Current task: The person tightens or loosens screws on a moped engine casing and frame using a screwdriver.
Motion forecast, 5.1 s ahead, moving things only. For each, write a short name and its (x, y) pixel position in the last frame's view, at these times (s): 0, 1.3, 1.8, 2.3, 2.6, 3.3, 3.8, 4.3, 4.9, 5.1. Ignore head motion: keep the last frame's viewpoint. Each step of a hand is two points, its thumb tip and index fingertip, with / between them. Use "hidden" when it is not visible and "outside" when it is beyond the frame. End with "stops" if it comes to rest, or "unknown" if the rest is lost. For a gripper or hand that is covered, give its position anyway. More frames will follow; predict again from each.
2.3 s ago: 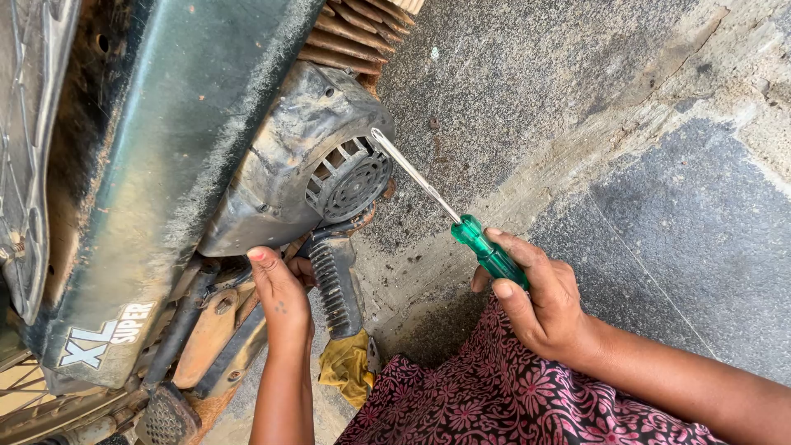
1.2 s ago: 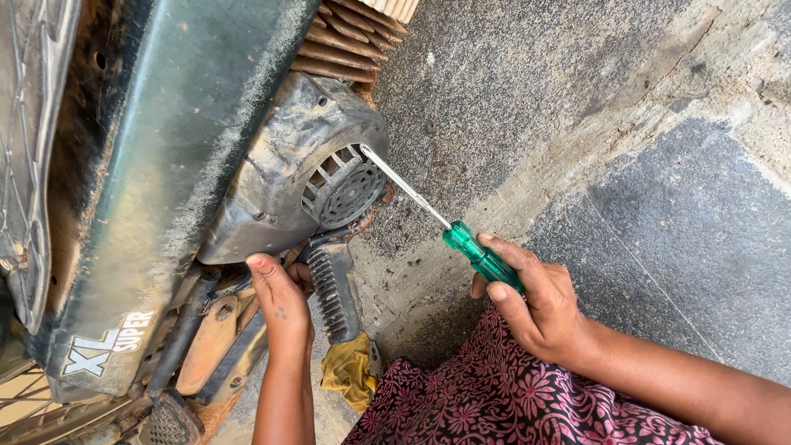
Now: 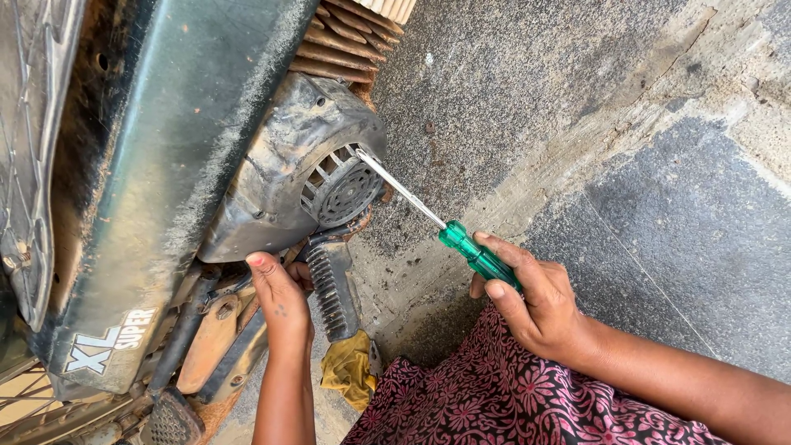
green-handled screwdriver: (452, 232) (452, 233) (451, 234) (449, 234) (450, 234) (449, 234) (456, 225) (463, 216) (468, 195) (464, 197)

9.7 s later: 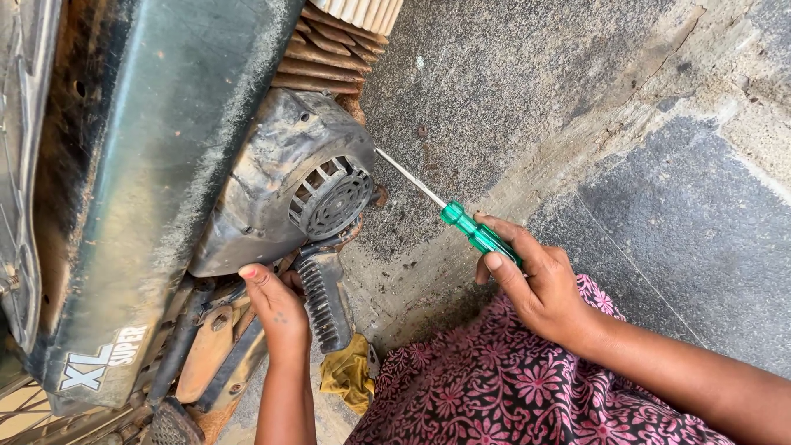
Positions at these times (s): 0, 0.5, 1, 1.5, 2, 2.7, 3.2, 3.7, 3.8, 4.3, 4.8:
left hand: (245, 268)/(277, 265) (243, 270)/(277, 268) (243, 271)/(277, 266) (247, 268)/(282, 261) (244, 271)/(277, 264) (240, 270)/(273, 261) (237, 270)/(260, 257) (231, 274)/(255, 251) (228, 274)/(254, 250) (228, 276)/(260, 253) (226, 280)/(257, 257)

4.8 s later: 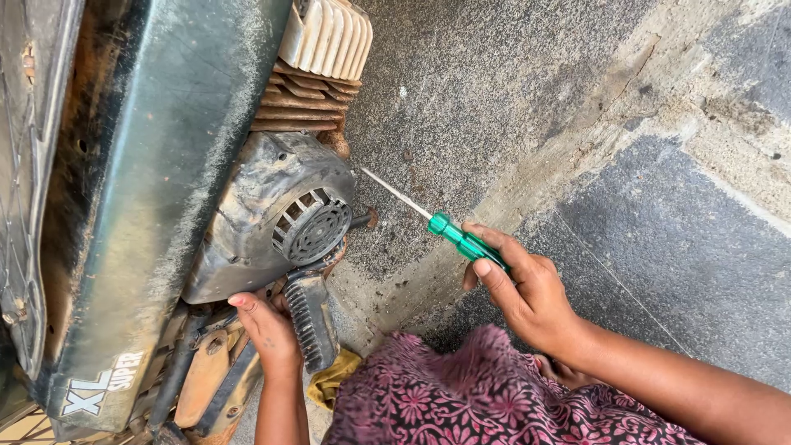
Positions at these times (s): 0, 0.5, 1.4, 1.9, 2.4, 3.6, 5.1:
green-handled screwdriver: (439, 222) (435, 229) (437, 229) (438, 225) (437, 222) (427, 203) (440, 208)
right hand: (479, 264)/(469, 227) (476, 268)/(464, 231) (478, 268)/(466, 232) (480, 266)/(469, 228) (478, 263)/(467, 223) (470, 245)/(458, 205) (487, 241)/(470, 209)

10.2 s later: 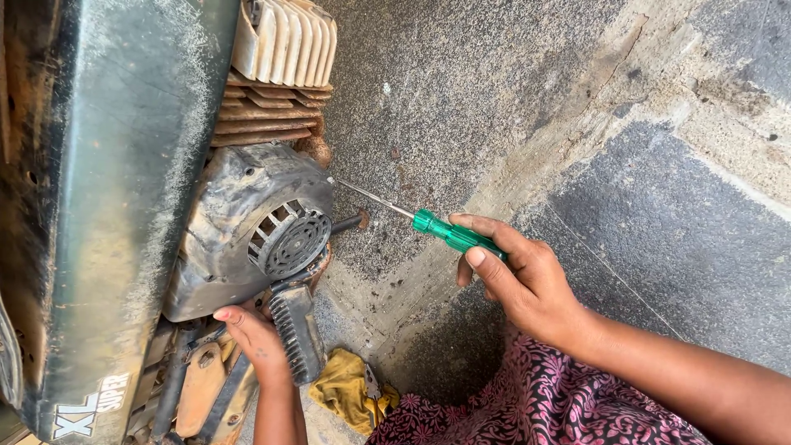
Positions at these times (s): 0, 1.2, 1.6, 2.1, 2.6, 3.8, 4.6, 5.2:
green-handled screwdriver: (423, 220) (423, 218) (420, 215) (407, 213) (394, 202) (394, 201) (405, 204) (407, 209)
left hand: (217, 311)/(247, 282) (216, 310)/(250, 282) (217, 312)/(251, 287) (216, 320)/(254, 297) (222, 320)/(265, 300) (243, 313)/(274, 306) (243, 310)/(271, 297) (247, 308)/(270, 293)
right hand: (471, 252)/(454, 217) (473, 248)/(455, 216) (469, 245)/(452, 212) (465, 244)/(442, 212) (446, 240)/(429, 200) (421, 253)/(417, 212) (427, 259)/(428, 220) (430, 262)/(429, 224)

